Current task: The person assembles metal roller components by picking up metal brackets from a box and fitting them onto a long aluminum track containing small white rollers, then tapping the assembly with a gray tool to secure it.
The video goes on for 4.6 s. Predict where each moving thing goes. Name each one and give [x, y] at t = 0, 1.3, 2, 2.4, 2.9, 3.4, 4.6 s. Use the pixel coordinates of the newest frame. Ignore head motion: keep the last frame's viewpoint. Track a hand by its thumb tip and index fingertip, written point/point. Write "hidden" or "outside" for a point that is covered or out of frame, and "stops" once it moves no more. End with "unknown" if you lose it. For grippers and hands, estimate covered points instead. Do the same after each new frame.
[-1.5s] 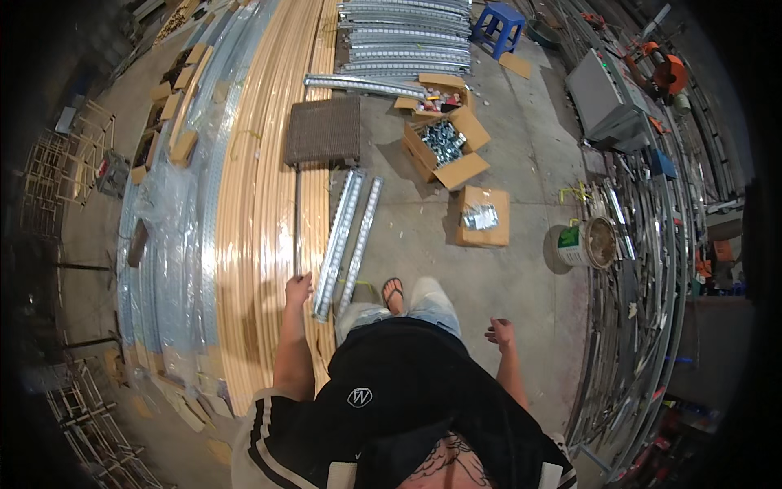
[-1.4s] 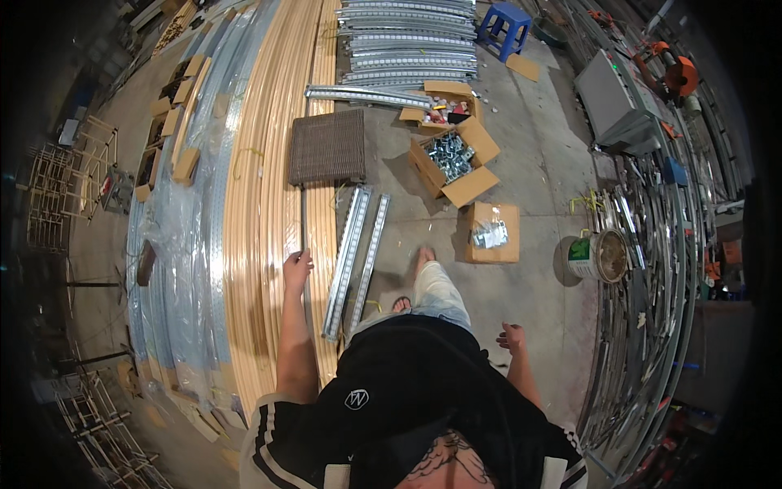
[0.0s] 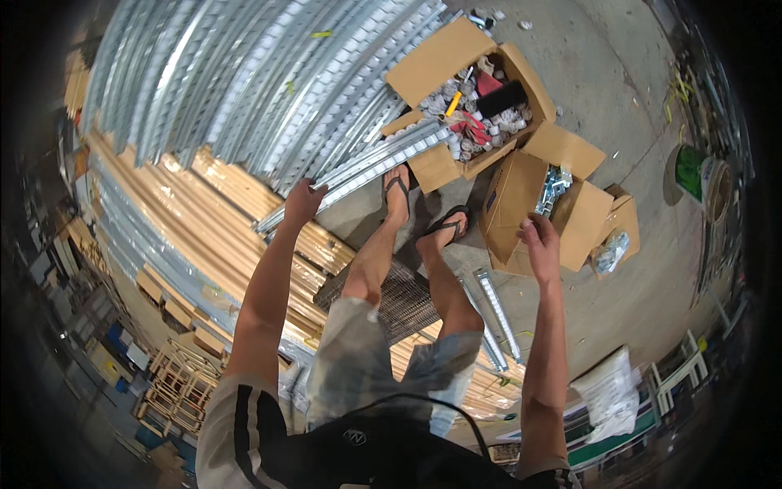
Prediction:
clear plastic bag of brackets: [611, 252] [611, 252] [611, 252] [620, 247] [601, 260] [585, 269] hidden
left hand: [330, 187]/[316, 182] [435, 201]/[429, 196] [474, 197]/[476, 181] [483, 158]/[477, 135] [481, 200]/[491, 172] [471, 196]/[479, 168] [355, 188]/[338, 171]
right hand: [529, 222]/[529, 217] [508, 263]/[505, 265] [594, 268]/[593, 276] [601, 252]/[612, 265] [593, 274]/[598, 275] [574, 283]/[582, 279] [509, 250]/[511, 252]

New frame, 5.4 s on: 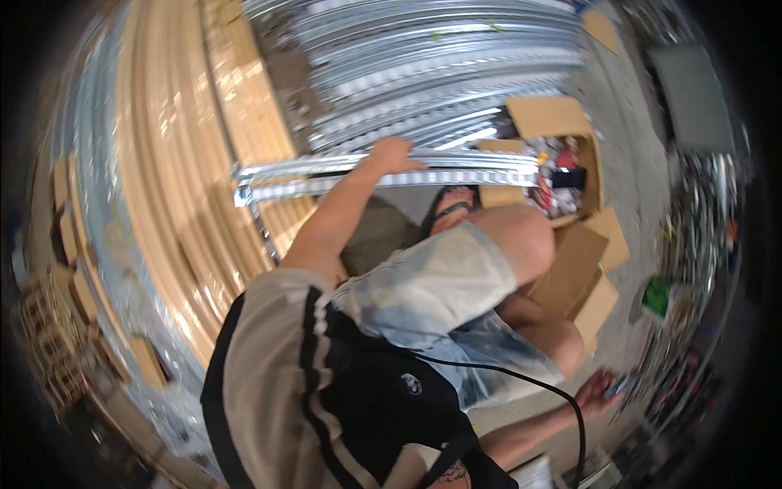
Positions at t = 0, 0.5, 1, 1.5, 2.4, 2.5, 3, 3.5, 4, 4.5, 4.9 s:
metal track with white rollers: [382, 163] [407, 158] [457, 162] [483, 159] [489, 163] [488, 163] [487, 163] [492, 163] [489, 164] [492, 173] [489, 166]
small metal bracket: [617, 388] [560, 236] [530, 194] [522, 168] [523, 165] [523, 165] [523, 167] [523, 163] [525, 162] [509, 176] [503, 171]
left hand: [425, 172]/[407, 154] [409, 170]/[394, 150] [458, 176]/[455, 154] [483, 179]/[474, 160] [485, 181]/[476, 162] [483, 181]/[475, 162] [481, 178]/[471, 160] [483, 176]/[477, 159] [480, 176]/[473, 157] [484, 188]/[477, 167] [484, 184]/[478, 163]
right hand: [616, 389]/[616, 380] [599, 247]/[584, 227] [556, 193]/[549, 189] [549, 174]/[542, 176] [552, 173]/[546, 177] [551, 173]/[545, 178] [550, 175]/[543, 178] [549, 171]/[542, 175] [546, 173]/[539, 175] [624, 183]/[616, 172] [622, 192]/[604, 171]

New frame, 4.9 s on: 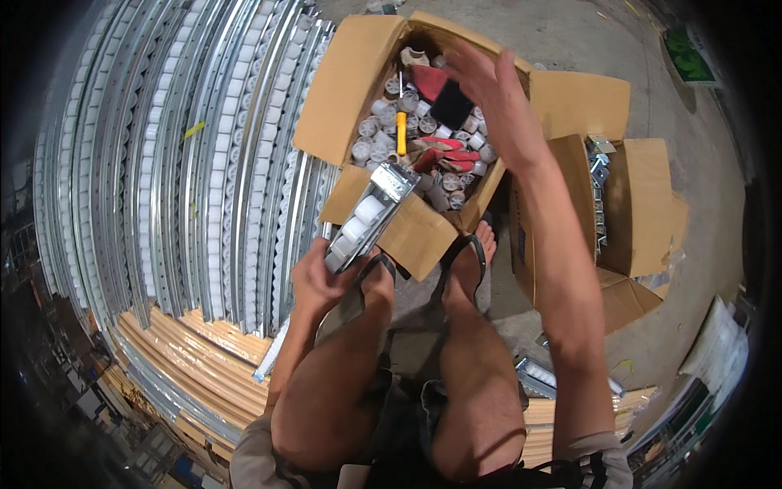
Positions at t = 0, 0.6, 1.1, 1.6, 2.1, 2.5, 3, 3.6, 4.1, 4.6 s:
metal track with white rollers: [330, 267] [237, 407] hidden [651, 309] [663, 295] [626, 353] [581, 377] [582, 356] stops
metal track with white rollers: hidden [574, 387] [574, 387] [574, 387] [574, 387] [574, 387] [574, 387] [574, 390] [565, 373] [572, 367]
metal track with white rollers: hidden [567, 398] [567, 398] [567, 398] [567, 398] [567, 398] [567, 398] [567, 398] [563, 390] [570, 382]
small metal bracket: [391, 183] [293, 165] hidden hidden hidden [720, 322] [621, 397] stops
left hand: [362, 261]/[336, 250] [270, 275]/[256, 232] unknown
right hand: [506, 56]/[460, 50] [354, 446]/[359, 445] outside outside [565, 396]/[580, 378] [580, 374]/[577, 368] [567, 362]/[555, 360] [561, 344]/[552, 350] [574, 374]/[563, 399] [584, 363]/[573, 389]

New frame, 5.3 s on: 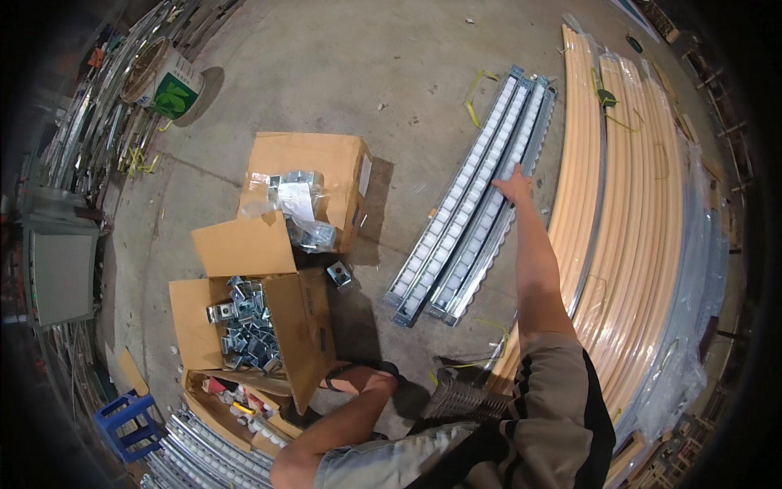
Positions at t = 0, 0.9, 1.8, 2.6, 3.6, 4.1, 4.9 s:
metal track with white rollers: [472, 202] [499, 217] [488, 197] stops
metal track with white rollers: [276, 441] [276, 441] [276, 441] [328, 465] [298, 456] [295, 449] [293, 452]
metal track with white rollers: [456, 192] [482, 200] [475, 199] stops
small metal bracket: [338, 275] [338, 275] hidden [251, 372] [250, 414] [255, 409] [257, 412]
left hand: outside [196, 466]/[187, 459] [212, 463]/[178, 443] [313, 435]/[305, 443] [301, 433]/[298, 441] [301, 429]/[295, 439] [275, 405]/[269, 418]
right hand: [493, 182]/[518, 165] [443, 260]/[449, 246] [371, 251]/[379, 242] [275, 370]/[259, 333] [258, 397]/[251, 405] [263, 394]/[254, 401] [262, 401]/[254, 399]

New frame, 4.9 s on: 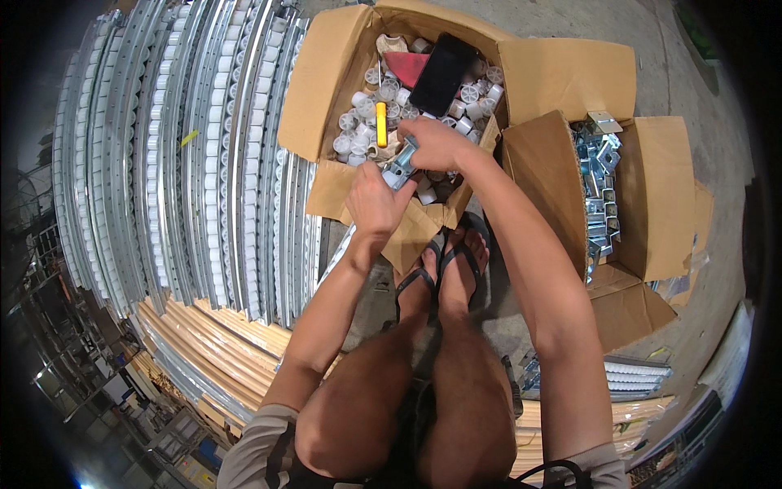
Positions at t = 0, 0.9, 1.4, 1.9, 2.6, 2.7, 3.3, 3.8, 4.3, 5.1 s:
metal track with white rollers: [346, 244] [349, 250] [350, 252] [349, 254] [351, 251] [353, 250] [352, 250] [340, 240] [323, 289] [323, 289]
left hand: [413, 183]/[379, 175] [419, 186]/[388, 178] [421, 188]/[393, 170] [424, 188]/[396, 165] [421, 186]/[395, 174] [422, 186]/[394, 174] [424, 185]/[393, 175] [368, 215]/[336, 196] [243, 334]/[226, 324] [222, 373]/[210, 365]
right hand: [415, 162]/[402, 138] [407, 148]/[407, 129] [409, 150]/[407, 131] [411, 153]/[411, 131] [404, 150]/[414, 133] [404, 149]/[412, 133] [406, 144]/[417, 131] [413, 167]/[426, 144] [424, 91]/[467, 104] [505, 249]/[572, 235]

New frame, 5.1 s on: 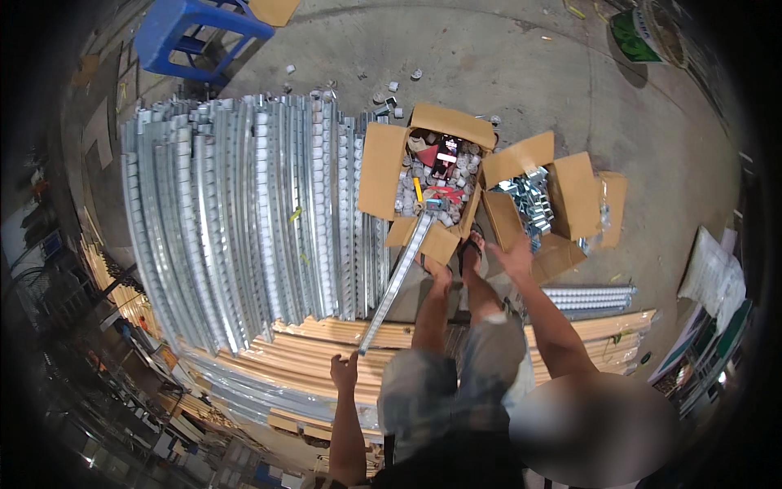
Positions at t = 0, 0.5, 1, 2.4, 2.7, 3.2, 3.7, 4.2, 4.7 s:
left hand: [356, 351]/[338, 353] [277, 341]/[264, 345] [241, 307]/[238, 321] unknown
right hand: [493, 246]/[523, 231] [582, 308]/[604, 309] [588, 212]/[598, 213] unknown

